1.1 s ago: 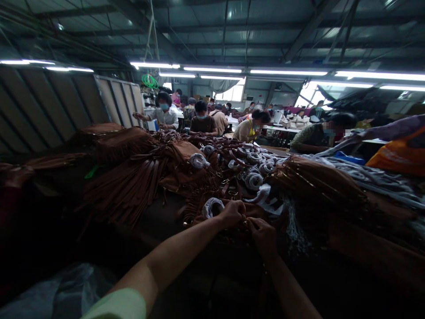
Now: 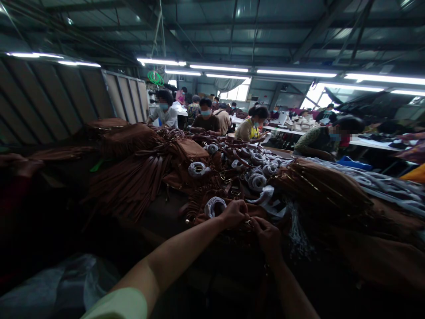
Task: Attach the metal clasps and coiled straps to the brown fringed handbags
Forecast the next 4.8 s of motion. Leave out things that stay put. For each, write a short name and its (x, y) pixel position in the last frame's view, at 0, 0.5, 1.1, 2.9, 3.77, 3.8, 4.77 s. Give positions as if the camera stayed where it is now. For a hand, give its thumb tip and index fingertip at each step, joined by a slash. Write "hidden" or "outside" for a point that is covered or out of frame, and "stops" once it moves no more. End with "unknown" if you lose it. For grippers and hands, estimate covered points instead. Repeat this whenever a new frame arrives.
brown fringed handbag: (239, 225) (239, 225) (240, 225) (233, 214) (236, 215) (234, 213) (234, 217)
left hand: (249, 218)/(247, 213) (249, 218)/(247, 214) (247, 220)/(248, 216) (212, 236)/(218, 215) (204, 220)/(209, 219) (205, 219)/(210, 219) (199, 221)/(203, 216)
right hand: (252, 219)/(250, 219) (252, 219)/(250, 219) (250, 222)/(248, 221) (240, 228)/(237, 227) (237, 238)/(232, 232) (238, 237)/(232, 233) (239, 245)/(241, 252)

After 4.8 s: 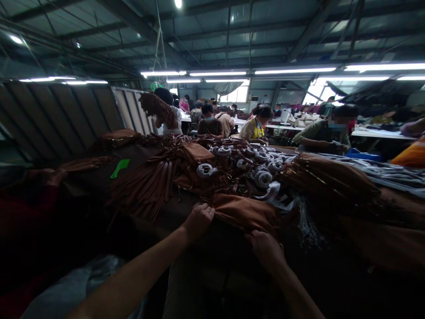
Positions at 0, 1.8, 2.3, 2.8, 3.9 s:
brown fringed handbag: (243, 213) hidden hidden (336, 166) (336, 166)
brown fringed handbag: (199, 152) hidden (199, 135) (249, 209) (251, 220)

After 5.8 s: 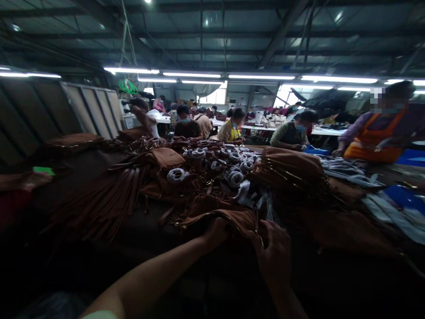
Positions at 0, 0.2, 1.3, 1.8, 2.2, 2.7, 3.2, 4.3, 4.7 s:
left hand: (236, 229)/(241, 224) (233, 232)/(238, 236) (237, 235)/(235, 234) (237, 236)/(235, 233) (237, 236)/(235, 233) (238, 236)/(235, 234) (238, 236)/(235, 234) (236, 236)/(239, 231) (234, 231)/(238, 229)
right hand: (251, 233)/(260, 222) (240, 226)/(233, 220) (272, 218)/(271, 217) (271, 206)/(272, 211) (273, 208)/(276, 218) (286, 220)/(285, 223) (279, 219)/(280, 221) (243, 268)/(244, 274) (241, 268)/(243, 276)

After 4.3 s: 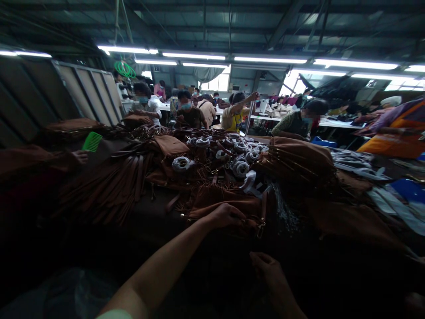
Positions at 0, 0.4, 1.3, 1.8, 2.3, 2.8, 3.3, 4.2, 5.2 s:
brown fringed handbag: (227, 206) (227, 206) (228, 206) (228, 207) (227, 207) (226, 206) (225, 204) (229, 207) (237, 205)
coiled strap in white wrap: (181, 164) (181, 164) (181, 164) (181, 164) (181, 164) (181, 164) (181, 164) (217, 185) (210, 197)
left hand: (243, 223)/(246, 219) (241, 219)/(245, 217) (240, 218)/(244, 216) (242, 218)/(244, 216) (245, 217)/(245, 214) (246, 216)/(244, 214) (242, 206)/(240, 207) (212, 194)/(213, 191) (238, 203)/(241, 203)
right hand: (250, 253)/(250, 258) (248, 253)/(249, 260) (249, 256)/(249, 261) (244, 247)/(243, 252) (241, 241)/(241, 237) (240, 235)/(239, 231) (241, 208)/(238, 209) (240, 210)/(238, 210) (242, 210)/(239, 214)

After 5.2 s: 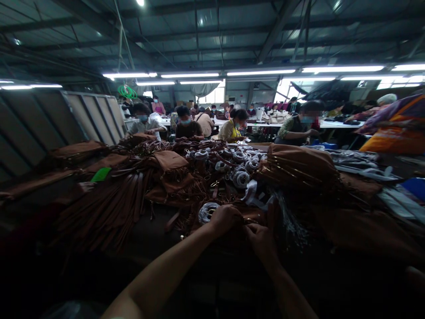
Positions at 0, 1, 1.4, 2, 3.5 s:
brown fringed handbag: (239, 221) (240, 225) (240, 227) stops
left hand: (240, 218)/(244, 218) (250, 219)/(250, 218) (252, 221)/(253, 219) (250, 223)/(250, 215) (250, 229)/(247, 221)
right hand: (244, 225)/(242, 230) (255, 223)/(250, 224) (257, 214)/(258, 211) (250, 221)/(249, 219) (248, 226)/(245, 225)

